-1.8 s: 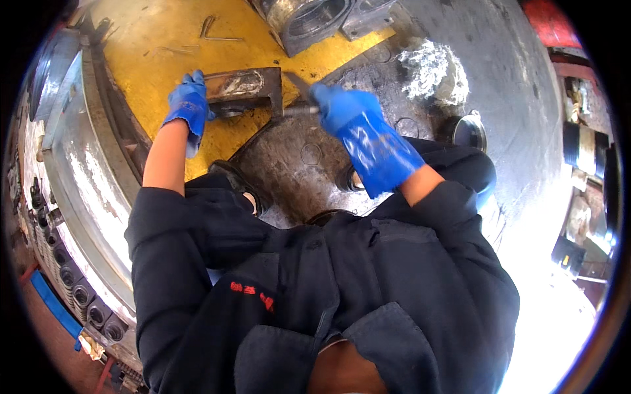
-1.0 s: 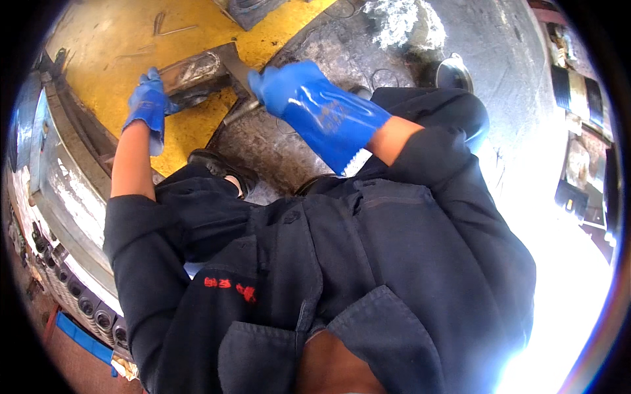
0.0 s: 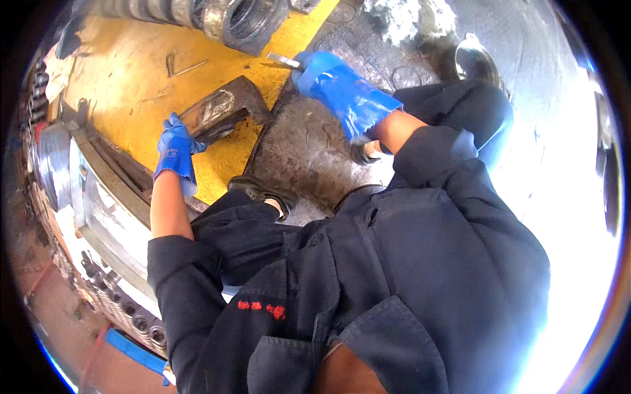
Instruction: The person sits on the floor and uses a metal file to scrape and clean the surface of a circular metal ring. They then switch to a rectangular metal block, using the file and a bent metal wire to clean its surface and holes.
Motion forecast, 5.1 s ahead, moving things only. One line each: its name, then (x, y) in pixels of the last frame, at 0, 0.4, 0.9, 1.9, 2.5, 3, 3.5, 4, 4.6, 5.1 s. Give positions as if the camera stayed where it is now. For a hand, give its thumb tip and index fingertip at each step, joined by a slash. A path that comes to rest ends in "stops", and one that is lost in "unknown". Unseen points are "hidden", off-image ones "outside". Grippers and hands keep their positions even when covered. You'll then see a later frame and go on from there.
rusty metal bearing housing block with holes: (223, 109) (223, 115) (219, 115) (209, 121) (228, 112) (244, 100) (233, 120) (233, 121) (261, 137) (258, 145)
flat metal file blade: (278, 67) (282, 74) (293, 68) (314, 56) stops
short straight metal rod: (286, 61) (325, 54) (318, 60) hidden (329, 94) stops
left hand: (201, 148)/(173, 115) (199, 148)/(167, 117) (196, 151)/(165, 122) (248, 136)/(244, 147) (266, 111)/(279, 99) (273, 128)/(283, 121) (264, 143)/(272, 136) (265, 146)/(275, 139) (292, 163)/(298, 156) (276, 155)/(285, 142)
right hand: (298, 76)/(300, 73) (299, 81)/(301, 85) (313, 77)/(313, 73) (227, 87)/(237, 77) (250, 74)/(250, 82) (290, 88)/(296, 86) (263, 102)/(272, 107) (269, 109)/(262, 108) (313, 140)/(302, 138) (314, 135)/(303, 132)

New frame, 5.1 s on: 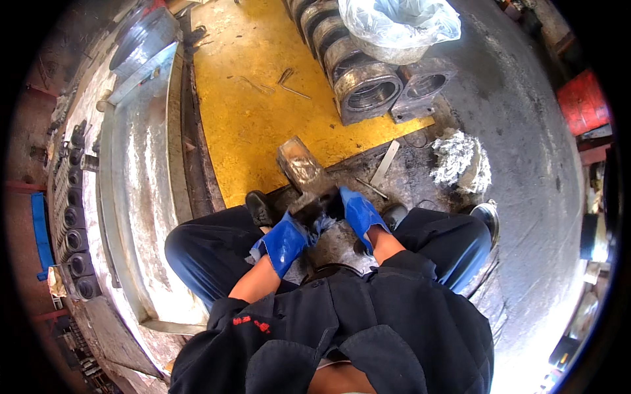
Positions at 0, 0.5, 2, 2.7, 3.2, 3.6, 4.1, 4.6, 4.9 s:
rusty metal bearing housing block with holes: (309, 179) (297, 162) (281, 133) (265, 138) (270, 125) stops
left hand: (316, 195)/(328, 192) (266, 166)/(292, 170) (255, 102)/(250, 109) (255, 109)/(250, 118) (253, 107)/(249, 107) stops
right hand: (349, 203)/(342, 195) (324, 142)/(326, 154) (321, 101)/(308, 107) (310, 108)/(318, 105) (315, 105)/(315, 103) (317, 114)/(318, 113) (308, 125)/(311, 123) (293, 92)/(291, 90) (298, 97)/(297, 97)

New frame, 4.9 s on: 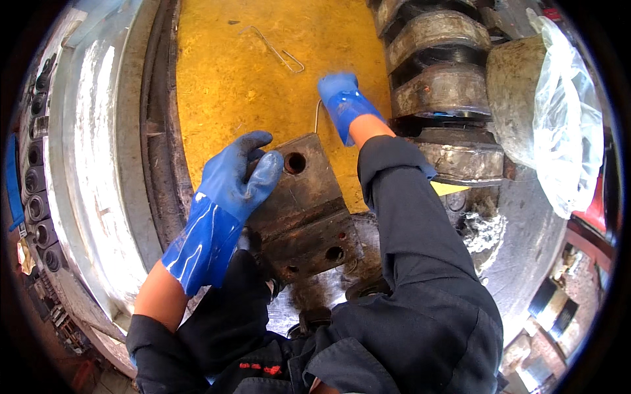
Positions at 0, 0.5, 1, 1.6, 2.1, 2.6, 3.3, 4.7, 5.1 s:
rusty metal bearing housing block with holes: (299, 210) (298, 210) (305, 211) (307, 211) (303, 210) (305, 209) (301, 212) (314, 207) (308, 215)
thick bent metal wire with looped handle: (319, 106) (321, 113) (341, 149) (352, 179) (359, 228) (354, 243) (345, 247) (340, 262) (441, 361)
left hand: (275, 159)/(261, 138) (275, 156)/(262, 140) (275, 157)/(260, 138) (270, 149)/(257, 133) (262, 147)/(255, 137) (265, 141)/(260, 134) (263, 144)/(256, 133) (279, 136)/(273, 128) (275, 148)/(254, 125)
right hand: (330, 88)/(328, 84) (341, 108)/(336, 101) (342, 132)/(336, 125) (354, 166)/(352, 163) (359, 194)/(354, 190) (361, 222)/(366, 212) (354, 229)/(357, 220) (345, 244)/(348, 246) (407, 241)/(411, 231)

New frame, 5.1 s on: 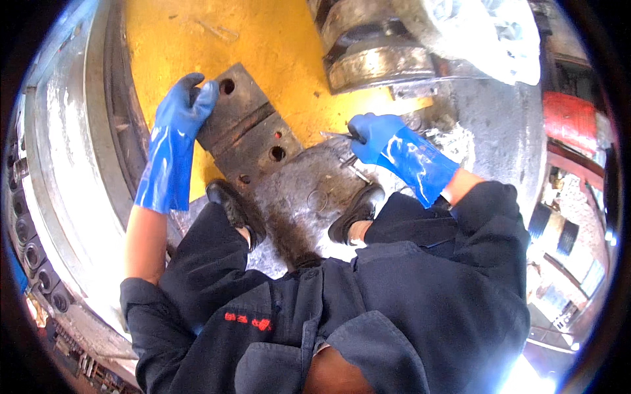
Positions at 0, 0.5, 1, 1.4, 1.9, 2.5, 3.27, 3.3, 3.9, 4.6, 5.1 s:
rusty metal bearing housing block with holes: (246, 126) (202, 117) (202, 117) (202, 117) (202, 117) (245, 137) (311, 190) (313, 190) (310, 177) (307, 180) (279, 176)
thick bent metal wire with looped handle: (342, 135) (310, 107) (262, 12) (274, 12) (265, 35) outside (519, 201) (514, 205) (449, 225) (476, 237) (450, 213)
thin bent wire hook: (217, 30) (217, 30) (217, 30) (217, 30) (230, 27) (265, 26) (501, 162) (496, 169) (442, 160) (397, 154) (397, 154)
left hand: (213, 84)/(197, 77) (282, 126)/(271, 115) (203, 56)/(215, 72) (160, 76)/(161, 79) (219, 81)/(210, 78) (221, 78)/(213, 85) (240, 113)/(205, 95) (242, 114)/(208, 97) (243, 122)/(208, 104) (246, 123)/(206, 104) (224, 113)/(202, 100)
right hand: (355, 145)/(357, 136) (327, 107)/(327, 89) (282, 26)/(276, 35) (280, 18)/(280, 25) (260, 41)/(257, 48) (287, 4)/(279, 14) (508, 228)/(504, 220) (502, 230)/(498, 224) (445, 229)/(440, 229) (473, 236)/(475, 231) (512, 263)/(513, 245)

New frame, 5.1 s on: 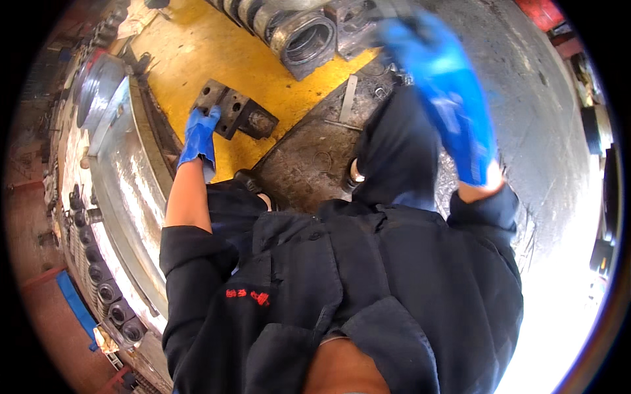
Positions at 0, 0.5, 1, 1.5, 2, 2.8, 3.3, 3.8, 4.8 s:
rusty metal bearing housing block with holes: (233, 111) (232, 109) (233, 109) (231, 109) (243, 109) (245, 106) (245, 102) (231, 107) (231, 104)
thick bent metal wire with looped handle: (397, 90) (290, 76) (285, 77) (291, 71) (273, 76) (282, 106) (280, 125) (288, 108) (269, 105)
left hand: (215, 107)/(205, 109) (199, 104)/(191, 109) (203, 94)/(203, 107) (201, 107)/(199, 111) (208, 131)/(223, 128) (212, 125)/(213, 139) (230, 107)/(229, 124) (218, 117)/(224, 129) (222, 116)/(226, 128)
right hand: (388, 32)/(378, 27) (301, 85)/(306, 87) (299, 86)/(306, 88) (306, 81)/(309, 82) (288, 86)/(295, 84) (297, 119)/(296, 108) (295, 136)/(295, 129) (301, 122)/(303, 130) (281, 121)/(281, 120)

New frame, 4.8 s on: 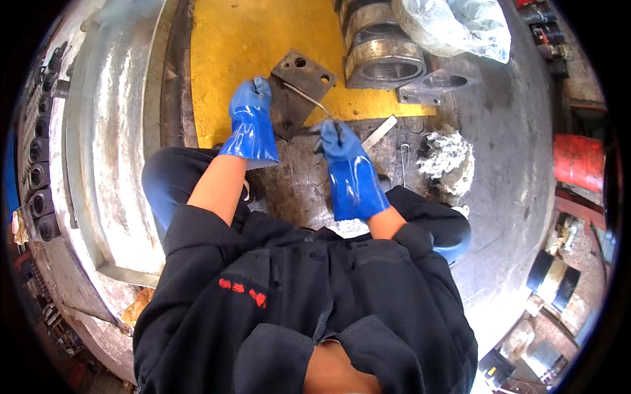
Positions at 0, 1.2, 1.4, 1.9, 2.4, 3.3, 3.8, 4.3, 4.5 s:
rusty metal bearing housing block with holes: (298, 92) (294, 92) (300, 92) (298, 95) (303, 96) (307, 101) (306, 101) (311, 102) (313, 103)
thick bent metal wire with looped handle: (320, 107) (328, 115) (313, 96) (349, 127) (351, 114) (316, 140) (327, 137) (325, 137) (320, 135)
right hand: (324, 134)/(322, 130) (327, 133)/(321, 135) (319, 117)/(314, 123) (355, 143)/(344, 144) (361, 128)/(348, 142) (320, 156)/(327, 157) (327, 152)/(331, 152) (325, 158)/(329, 157) (320, 158)/(325, 157)

